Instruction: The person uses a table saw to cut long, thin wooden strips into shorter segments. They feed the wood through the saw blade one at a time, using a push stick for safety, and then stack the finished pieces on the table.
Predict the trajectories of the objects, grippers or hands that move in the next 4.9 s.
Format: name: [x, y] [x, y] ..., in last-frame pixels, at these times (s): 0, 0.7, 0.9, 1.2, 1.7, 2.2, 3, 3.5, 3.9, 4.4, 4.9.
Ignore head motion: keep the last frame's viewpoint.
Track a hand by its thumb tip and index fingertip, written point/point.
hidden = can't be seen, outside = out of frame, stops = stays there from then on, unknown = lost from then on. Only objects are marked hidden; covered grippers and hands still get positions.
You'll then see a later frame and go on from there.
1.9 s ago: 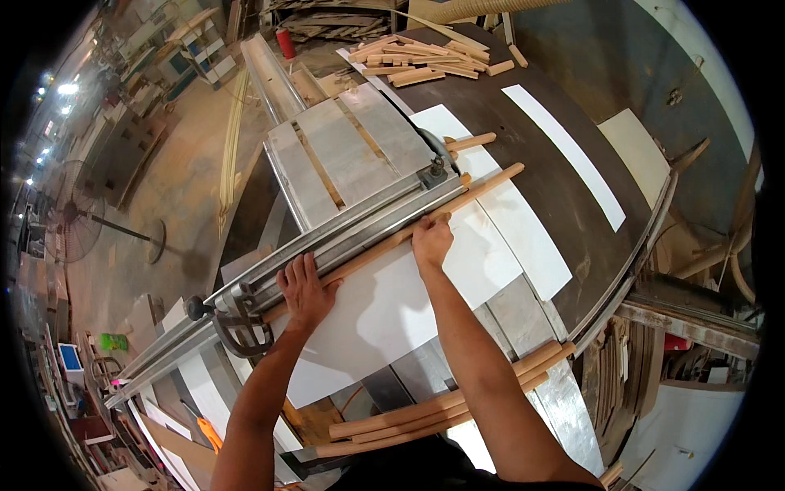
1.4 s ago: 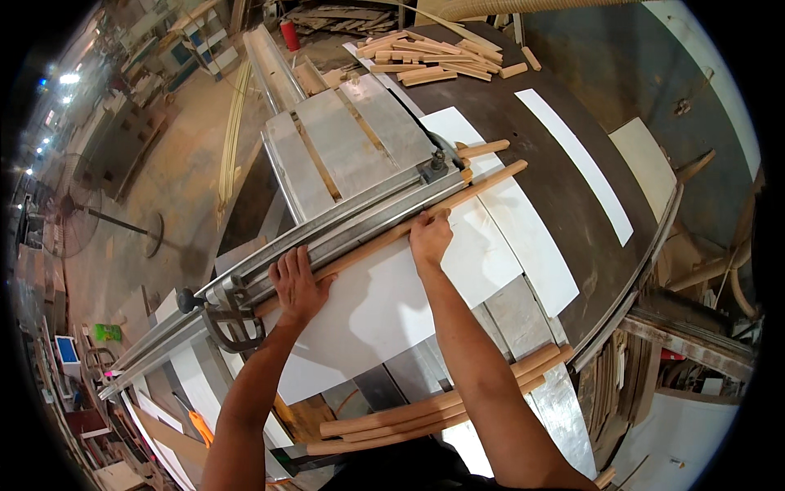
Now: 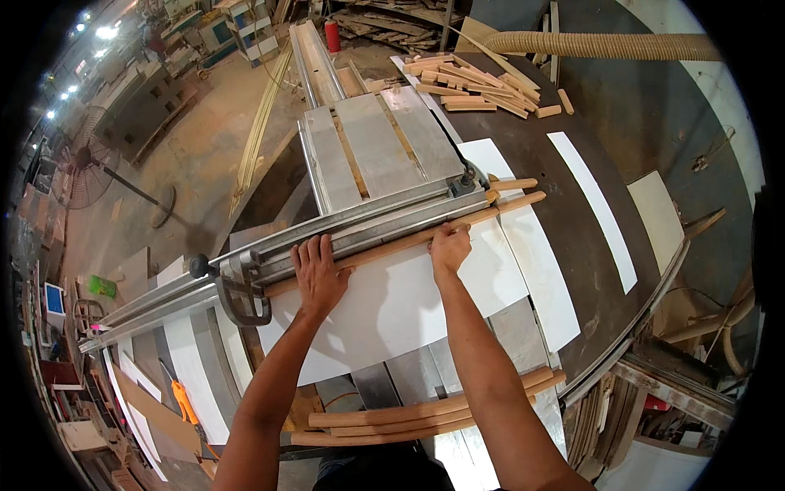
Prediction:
short rounded wooden strip: [386, 248] [383, 255] [390, 258] [409, 279] [450, 416] [480, 447] [487, 472] [484, 469] [480, 469] [475, 466] [474, 468]
short rounded wooden strip: [432, 409] [432, 409] [432, 409] [432, 409] [432, 409] [478, 443] [492, 467] [486, 463] [483, 462] [481, 471] [485, 476]
short rounded wooden strip: [446, 417] [446, 417] [446, 417] [446, 417] [446, 417] [479, 460] [493, 486] [491, 490] outside stops
short rounded wooden strip: [423, 432] [423, 432] [423, 432] [423, 432] [423, 432] [423, 432] outside outside outside stops
sliding saw table with fence: [395, 295] [392, 299] [400, 304] [424, 331] stops
left hand: [349, 269]/[328, 235] [352, 271]/[330, 236] [351, 276]/[331, 237] [383, 331]/[379, 293] [414, 453]/[424, 421] [448, 480]/[465, 456] outside/[478, 480] [446, 485]/[462, 467] [443, 489]/[453, 469] [423, 480]/[418, 481] [412, 487]/[427, 469]
right hand: [445, 225]/[457, 228] [448, 229]/[455, 233] [453, 239]/[463, 241] [472, 301]/[489, 295] [484, 464]/[492, 457] outside outside outside outside outside outside

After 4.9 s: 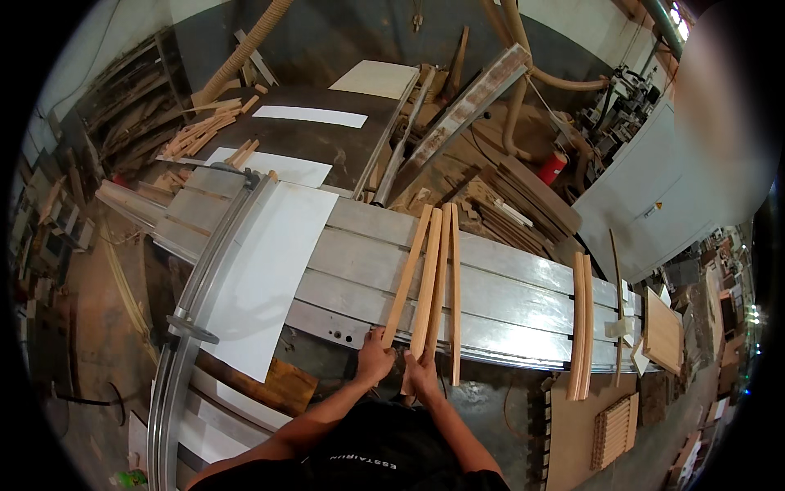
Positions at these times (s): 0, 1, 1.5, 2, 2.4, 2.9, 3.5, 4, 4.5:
short rounded wooden strip: [401, 295] [409, 291] [417, 296] [470, 309] [525, 328] [547, 327] [549, 317] [551, 316] [551, 310]
short rounded wooden strip: [424, 297] [420, 294] [424, 297] [476, 309] [527, 330] [548, 328] [550, 319] [551, 319] [549, 313]
short rounded wooden strip: [438, 297] [438, 297] [435, 298] [491, 310] [545, 328] [565, 329] [568, 317] stops
short rounded wooden strip: [456, 296] [456, 296] [455, 294] [504, 310] [560, 330] [581, 330] [583, 314] stops
left hand: [391, 348]/[382, 328] [397, 354]/[398, 338] [420, 313]/[413, 290] [471, 335]/[468, 306] [520, 355]/[525, 328] [543, 350]/[547, 322] [549, 327]/[553, 300] [552, 329]/[557, 300] [542, 323]/[551, 296]
right hand: [406, 354]/[411, 345] [402, 355]/[413, 343] [433, 364]/[455, 348] [487, 385]/[493, 376] [533, 406]/[532, 404] [566, 414]/[555, 400] [574, 410]/[565, 400] [576, 407]/[569, 395] [563, 402]/[554, 394]

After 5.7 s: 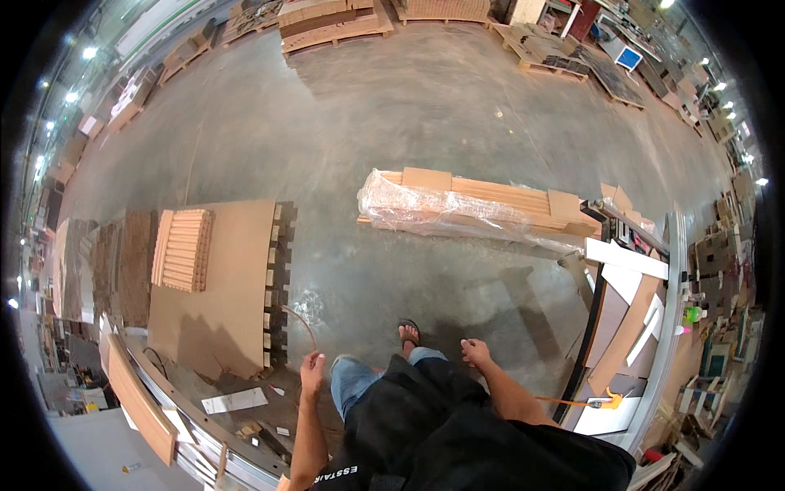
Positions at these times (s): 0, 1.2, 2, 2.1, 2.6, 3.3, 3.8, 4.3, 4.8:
long thin wooden strip: hidden hidden hidden hidden hidden [445, 212] [468, 196] [473, 194] [461, 172]
clear plastic wrap: [435, 215] [435, 215] [435, 215] [435, 215] [414, 205] [411, 210] [419, 204] [425, 199] [423, 195]
left hand: [323, 356]/[321, 353] [197, 45]/[206, 49] [334, 17]/[341, 21] [376, 56]/[385, 63] [392, 200]/[395, 187] [392, 201]/[390, 199] stops
right hand: [460, 341]/[462, 345] [374, 348]/[380, 342] [421, 303]/[414, 313] [441, 294]/[436, 303] [420, 186]/[423, 185] [414, 216]/[419, 213] [425, 201]/[426, 198] [435, 199]/[436, 196] [444, 178]/[448, 174]

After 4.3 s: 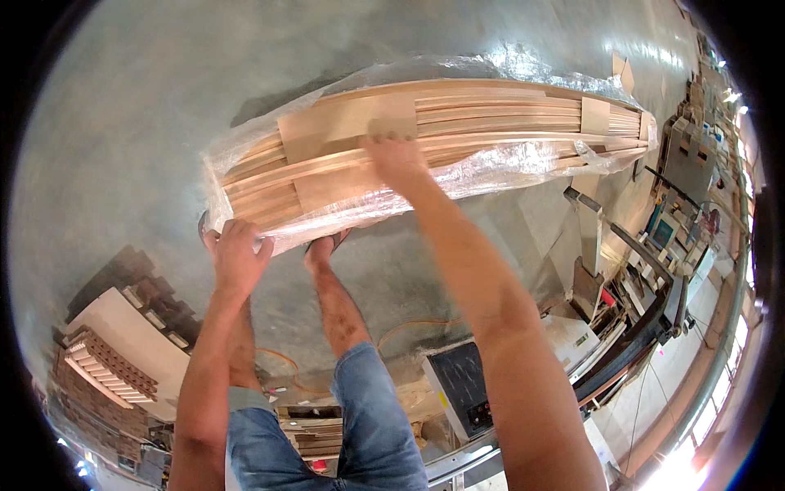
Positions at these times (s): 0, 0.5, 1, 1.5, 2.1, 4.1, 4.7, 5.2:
long thin wooden strip: [466, 141] [440, 95] [396, 240] [365, 329] [403, 407] [503, 481] [563, 440] [566, 412]
clear plastic wrap: [362, 209] [362, 208] [554, 451] stops
left hand: [268, 239]/[256, 236] [275, 248]/[263, 236] [158, 329]/[160, 316] [114, 401]/[125, 401] [65, 332]/[72, 334] [512, 484]/[517, 474] [621, 400]/[616, 393] [606, 376]/[606, 372]
right hand: [374, 160]/[372, 146] [392, 115]/[400, 96] [301, 294]/[296, 281] [397, 347]/[398, 336] outside [479, 490]/outside [500, 473]/[499, 476] [516, 443]/[518, 443]

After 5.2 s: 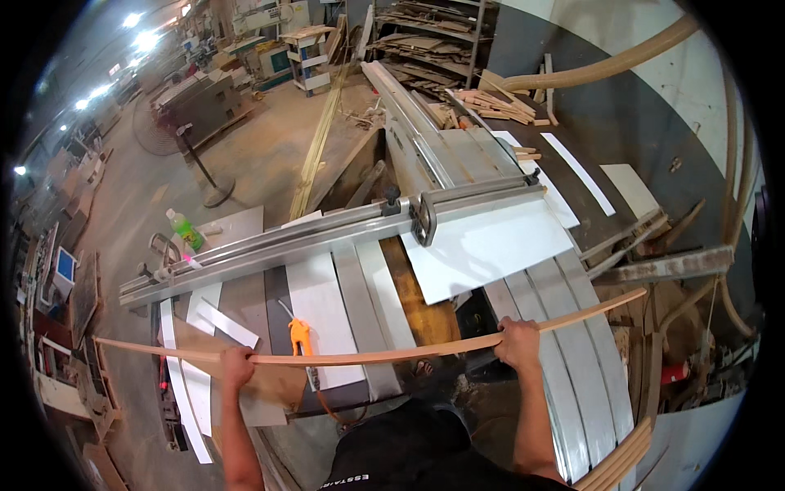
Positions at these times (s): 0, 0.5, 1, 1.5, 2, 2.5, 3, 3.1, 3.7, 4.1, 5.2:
long thin wooden strip: [350, 358] [377, 316] [407, 282] [411, 281] [385, 289] [355, 287] [362, 279] [362, 279] [363, 276] [363, 272] [412, 239]
metal flip stop: [423, 220] [423, 220] [423, 220] [412, 191] [410, 178] stops
left hand: [257, 362]/[257, 359] [357, 328]/[348, 323] [415, 280]/[395, 257] [409, 192]/[389, 185] [423, 288]/[407, 269] [413, 277]/[399, 274] [419, 268]/[400, 273] [419, 268]/[400, 272] [421, 268]/[403, 259] [419, 261]/[408, 234] [441, 242]/[437, 215]
right hand: [501, 340]/[503, 333] [486, 297]/[489, 284] [501, 261]/[508, 242] [498, 260]/[510, 243] [500, 257]/[511, 242] [505, 252]/[515, 238] [505, 250]/[516, 236] [506, 250]/[516, 235] [506, 245]/[518, 231] [506, 246]/[517, 228] [503, 251]/[514, 238]

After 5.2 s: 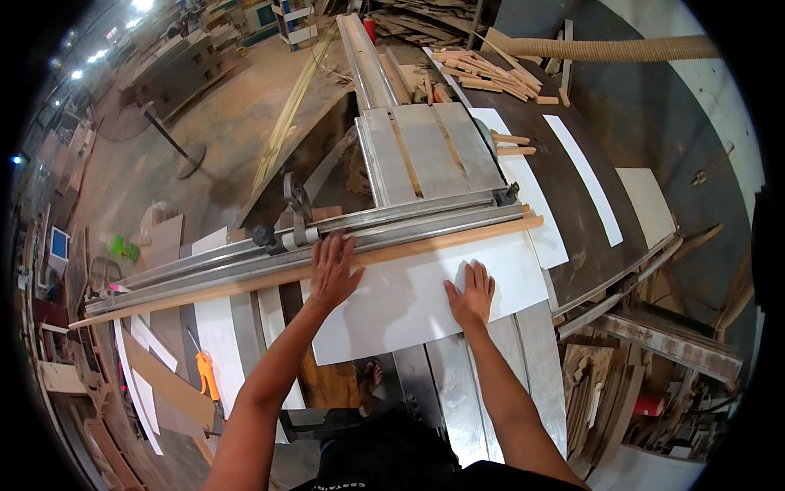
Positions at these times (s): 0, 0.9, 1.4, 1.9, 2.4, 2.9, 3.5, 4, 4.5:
long thin wooden strip: [316, 270] [330, 272] stops
left hand: [360, 271]/[352, 238] [381, 268]/[372, 234] [383, 273]/[373, 231] [379, 272]/[372, 232] [379, 268]/[371, 232] [378, 268]/[371, 232] [389, 268]/[377, 231] stops
right hand: [448, 284]/[469, 266] [534, 218]/[536, 227] [535, 222]/[533, 231] [532, 221]/[532, 228] [528, 222]/[529, 227] [494, 232]/[499, 235] [495, 232]/[495, 239] [494, 233]/[500, 237] [494, 233]/[505, 236]

